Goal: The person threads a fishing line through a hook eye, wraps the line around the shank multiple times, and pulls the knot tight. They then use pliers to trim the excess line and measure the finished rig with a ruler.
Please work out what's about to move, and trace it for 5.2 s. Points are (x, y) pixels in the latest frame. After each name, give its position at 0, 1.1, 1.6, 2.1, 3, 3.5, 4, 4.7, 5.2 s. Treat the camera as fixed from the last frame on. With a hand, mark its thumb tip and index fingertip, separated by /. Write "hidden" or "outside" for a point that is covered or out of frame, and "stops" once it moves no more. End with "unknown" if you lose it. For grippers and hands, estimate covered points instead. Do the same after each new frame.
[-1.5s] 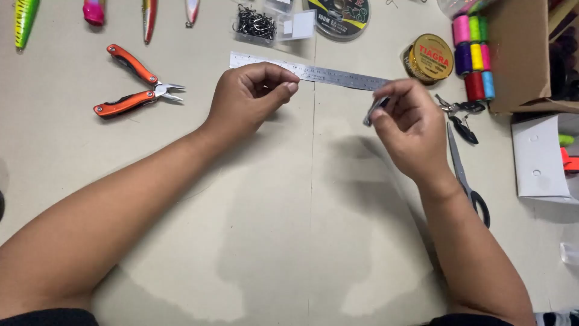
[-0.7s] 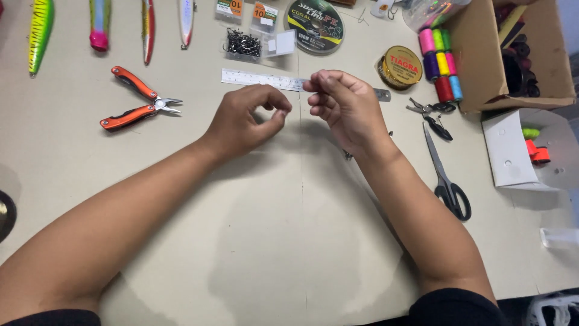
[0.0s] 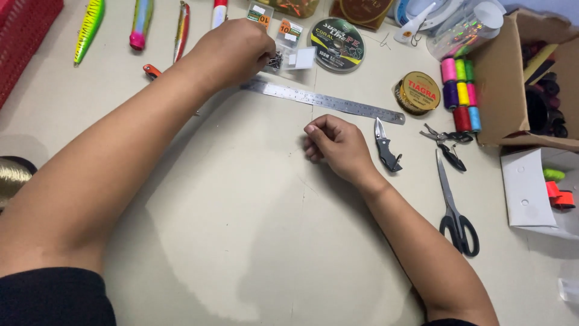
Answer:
small black fishing hook: hidden hidden (307, 111) (312, 119) (308, 111) (310, 115) (311, 120) (313, 127) (312, 126)
thin clear fishing line: (305, 132) (313, 132) (314, 125) (311, 129) (321, 124) (318, 123) (314, 122) (320, 121) (320, 124)
left hand: (257, 54)/(260, 61) (305, 71)/(310, 68) (301, 118)/(307, 109) (308, 127)/(312, 119) (305, 121)/(306, 111) (305, 124)/(307, 115) (303, 125)/(309, 114) (306, 130)/(310, 93) (305, 126)/(310, 93)
right hand: (309, 128)/(308, 136) (316, 130)/(313, 136) (323, 127)/(316, 127) (314, 132)/(307, 133) (327, 124)/(325, 126) (324, 123)/(323, 124) (319, 125)/(318, 120) (326, 122)/(325, 122) (329, 123)/(326, 117)

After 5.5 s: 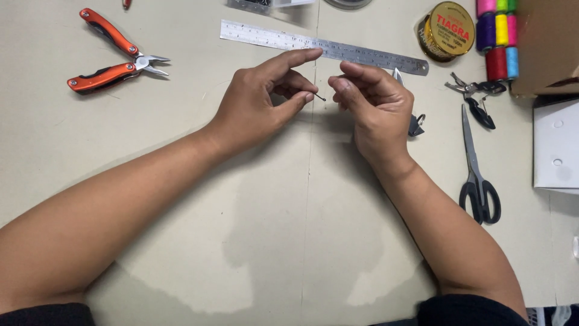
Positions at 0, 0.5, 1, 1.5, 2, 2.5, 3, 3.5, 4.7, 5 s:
small black fishing hook: (319, 97) (321, 98) (315, 88) (317, 92) (318, 95) (326, 87) (327, 89) (327, 89) (341, 69) (338, 65)
thin clear fishing line: (328, 85) (326, 85) (318, 90) (323, 93) (328, 96) (334, 92) (330, 92) (329, 91) (346, 74) (345, 74)
left hand: (309, 96)/(319, 52) (309, 96)/(321, 57) (309, 91)/(314, 51) (399, 139)/(413, 128) (544, 300)/outside (327, 92)/(347, 37) (323, 97)/(346, 81) (319, 89)/(328, 84) (335, 72)/(343, 61) (332, 69)/(340, 58)
right hand: (340, 83)/(344, 68) (335, 81)/(340, 69) (322, 96)/(325, 85) (355, 93)/(340, 100) (332, 98)/(331, 87) (337, 94)/(340, 78) (327, 96)/(336, 73) (332, 95)/(351, 54) (355, 80)/(351, 77) (366, 77)/(359, 80)

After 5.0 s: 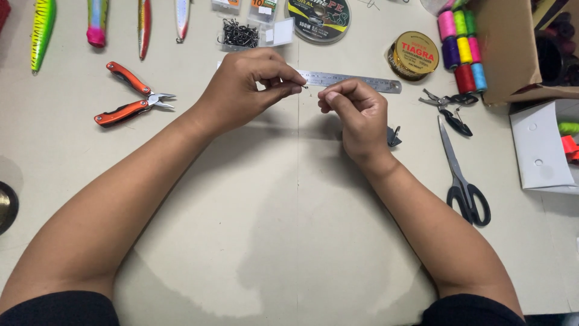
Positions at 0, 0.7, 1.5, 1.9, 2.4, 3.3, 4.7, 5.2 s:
small black fishing hook: (304, 86) (308, 99) (304, 102) (306, 104) (302, 83) (307, 89) (306, 99) (306, 98)
thin clear fishing line: (312, 93) (310, 99) (308, 104) (308, 105) (310, 90) (312, 93) (312, 97) (313, 99)
left hand: (300, 89)/(304, 81) (302, 94)/(305, 92) (305, 104)/(310, 98) (298, 102)/(306, 99) (295, 83)/(296, 81) (301, 89)/(303, 88) (299, 96)/(300, 97) (298, 95)/(299, 97)
right hand: (330, 94)/(326, 97) (315, 97)/(313, 102) (312, 103)/(312, 109) (310, 102)/(310, 104) (320, 99)/(323, 103) (317, 96)/(315, 96) (321, 94)/(316, 95) (324, 93)/(321, 97)

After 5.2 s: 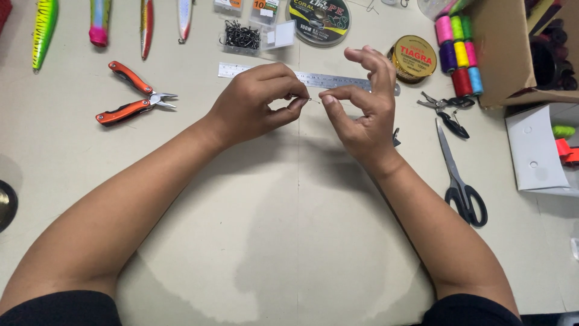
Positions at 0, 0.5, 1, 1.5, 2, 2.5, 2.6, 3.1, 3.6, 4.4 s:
right hand: (326, 94)/(323, 98) (326, 97)/(319, 89) (314, 100)/(316, 108) (315, 101)/(316, 108) (339, 86)/(329, 73) (327, 94)/(324, 85) (321, 93)/(321, 92) (329, 90)/(327, 91) (314, 104)/(315, 91) (314, 108)/(316, 107)

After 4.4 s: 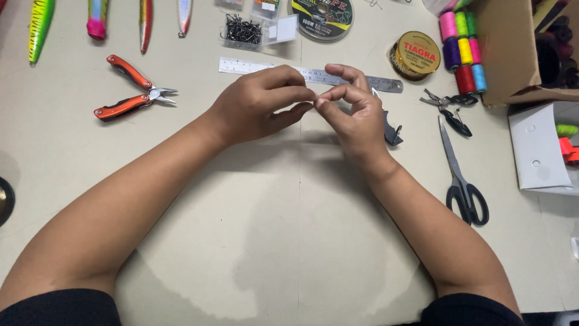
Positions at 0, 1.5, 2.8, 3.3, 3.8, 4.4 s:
small black fishing hook: (312, 102) (304, 78) (310, 86) (309, 92) (311, 97) (315, 99)
thin clear fishing line: (316, 101) (317, 81) (311, 90) (312, 93) (313, 93) (318, 93)
left hand: (305, 101)/(313, 98) (295, 78)/(298, 79) (304, 87)/(302, 87) (300, 90)/(299, 93) (305, 95)/(303, 95) (308, 94)/(303, 100)
right hand: (317, 104)/(318, 104) (361, 90)/(379, 95) (314, 92)/(314, 96) (320, 90)/(318, 99) (315, 90)/(317, 94) (322, 88)/(323, 88)

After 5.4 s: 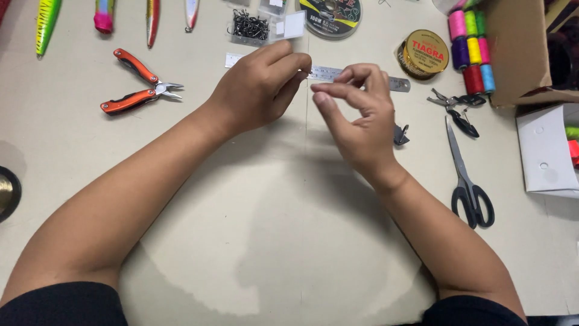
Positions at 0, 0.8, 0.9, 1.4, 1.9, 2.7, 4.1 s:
small black fishing hook: (308, 72) (314, 80) (316, 82) (317, 86) (322, 95) (310, 73) (324, 96)
thin clear fishing line: (311, 83) (316, 84) (317, 83) (316, 92) (325, 87) (317, 75) (327, 87)
left hand: (297, 72)/(302, 73) (307, 79)/(310, 79) (308, 83)/(315, 81) (307, 83)/(307, 84) (313, 87)/(307, 92) (295, 69)/(298, 74) (318, 93)/(314, 94)
right hand: (319, 93)/(314, 85) (315, 94)/(317, 82) (315, 94)/(317, 74) (321, 93)/(321, 95) (333, 77)/(332, 78) (330, 89)/(321, 76) (335, 78)/(333, 81)

